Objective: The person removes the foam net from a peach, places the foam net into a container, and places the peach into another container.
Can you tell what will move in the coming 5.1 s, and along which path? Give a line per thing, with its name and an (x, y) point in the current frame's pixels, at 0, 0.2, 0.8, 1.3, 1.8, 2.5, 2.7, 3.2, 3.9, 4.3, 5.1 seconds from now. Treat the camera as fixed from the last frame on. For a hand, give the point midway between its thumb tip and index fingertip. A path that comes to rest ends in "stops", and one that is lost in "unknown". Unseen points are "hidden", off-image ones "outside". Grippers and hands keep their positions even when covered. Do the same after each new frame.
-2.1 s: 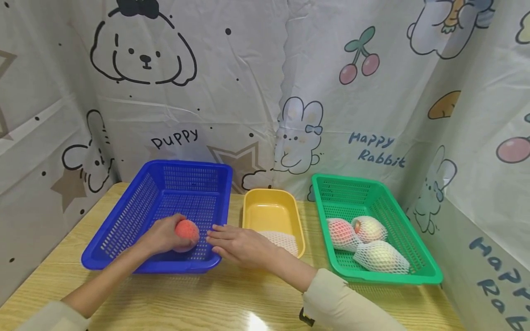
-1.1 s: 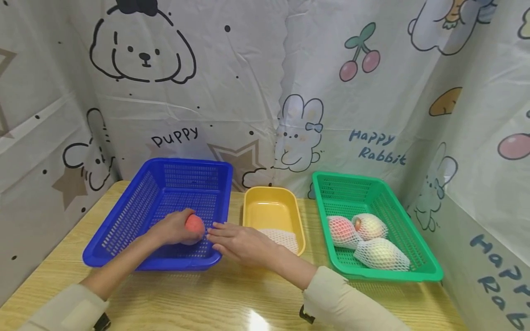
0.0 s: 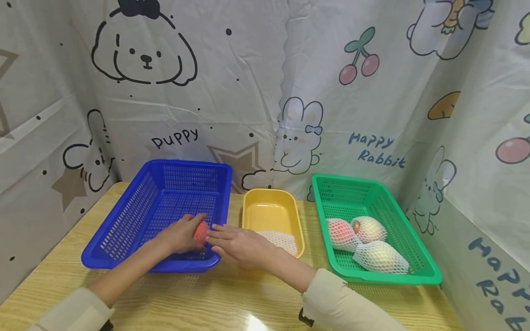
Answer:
left hand: (203, 230) (203, 229) (204, 216) (214, 210) (232, 216) (263, 239) (270, 242) (287, 247) (306, 257) (313, 260) (329, 268)
right hand: (208, 241) (207, 241) (207, 241) (225, 222) (249, 215) (268, 212) (274, 213) (287, 214) (309, 213) (318, 215) (325, 220)

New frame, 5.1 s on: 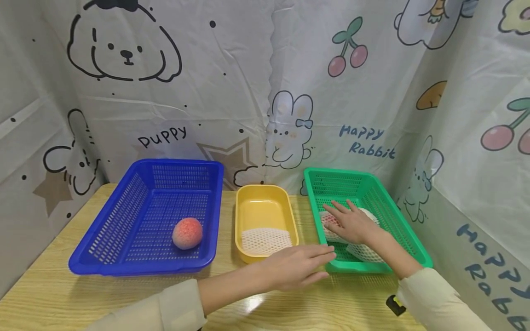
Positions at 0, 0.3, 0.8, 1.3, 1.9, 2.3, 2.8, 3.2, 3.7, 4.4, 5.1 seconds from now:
large pink peach: (333, 227) (333, 227) (332, 226) (333, 226) (333, 225) (332, 226) (332, 226) (333, 225) (336, 219) (333, 212) (331, 208)
white foam net: (334, 229) (334, 229) (333, 228) (333, 226) (333, 226) (332, 226) (332, 227) (333, 226) (335, 219) (331, 212) (329, 208)
right hand: (318, 213) (318, 216) (315, 220) (315, 220) (316, 222) (316, 224) (316, 225) (317, 224) (323, 216) (320, 211) (318, 205)

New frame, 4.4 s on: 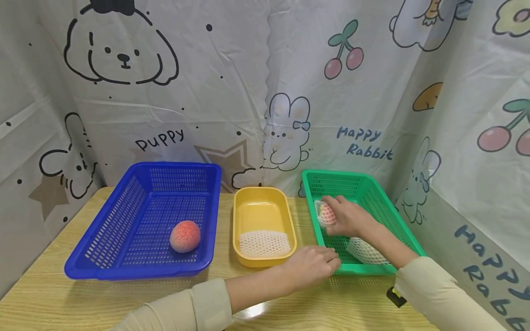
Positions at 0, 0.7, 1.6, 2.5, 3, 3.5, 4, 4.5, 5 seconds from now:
large pink peach: (330, 214) (329, 209) (316, 209) (305, 214) (300, 220) (296, 228) (289, 239) (283, 250) (279, 260)
white foam net: (328, 214) (326, 209) (313, 209) (303, 215) (297, 220) (294, 228) (287, 240) (281, 250) (276, 260)
left hand: (326, 259) (326, 258) (324, 257) (289, 252) (258, 247) (229, 246) (206, 248) (196, 253) (189, 261)
right hand: (318, 212) (316, 207) (304, 207) (293, 213) (287, 217) (282, 225) (275, 236) (270, 246) (268, 257)

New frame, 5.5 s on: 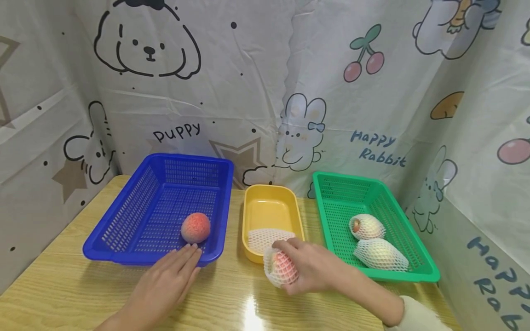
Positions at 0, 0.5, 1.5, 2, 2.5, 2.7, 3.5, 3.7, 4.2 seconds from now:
large pink peach: (283, 268) (278, 278) (274, 288) (272, 294) (271, 295) stops
white foam net: (281, 268) (276, 278) (272, 288) (270, 294) (269, 295) (269, 295) stops
right hand: (273, 263) (269, 273) (264, 283) (263, 289) (261, 289) (261, 290) (260, 294) stops

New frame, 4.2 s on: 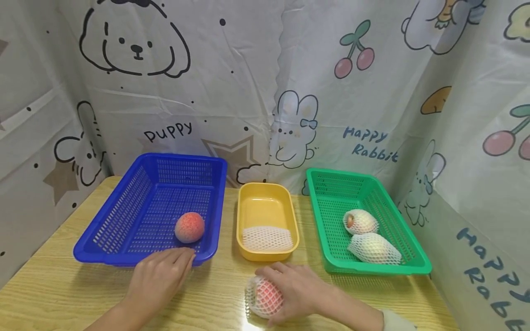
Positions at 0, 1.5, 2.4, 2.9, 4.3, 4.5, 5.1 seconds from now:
large pink peach: (267, 296) (270, 295) (269, 295) (265, 297) (271, 270) (271, 264) (270, 254)
white foam net: (267, 296) (274, 295) (269, 295) (264, 297) (270, 270) (271, 264) (269, 254)
left hand: (189, 252) (190, 252) (189, 252) (190, 251) (190, 252) (194, 249) (231, 250)
right hand: (256, 293) (283, 286) (264, 287) (259, 291) (266, 265) (266, 260) (264, 250)

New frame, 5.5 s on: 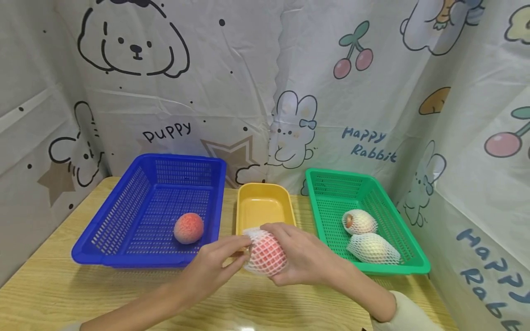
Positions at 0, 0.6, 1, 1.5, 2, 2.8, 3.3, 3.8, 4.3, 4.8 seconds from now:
large pink peach: (267, 254) (265, 253) (263, 254) (258, 252) (244, 245) (224, 235) (209, 232) (197, 231) (192, 232) (188, 232)
white foam net: (267, 254) (266, 253) (265, 254) (263, 253) (259, 242) (258, 219) (262, 207) (263, 209) stops
left hand: (246, 247) (253, 251) (255, 254) (251, 252) (240, 243) (222, 237) (206, 234) (196, 234) (191, 234) (188, 232)
right hand: (261, 249) (259, 248) (259, 247) (258, 246) (255, 234) (257, 217) (262, 205) (261, 206) stops

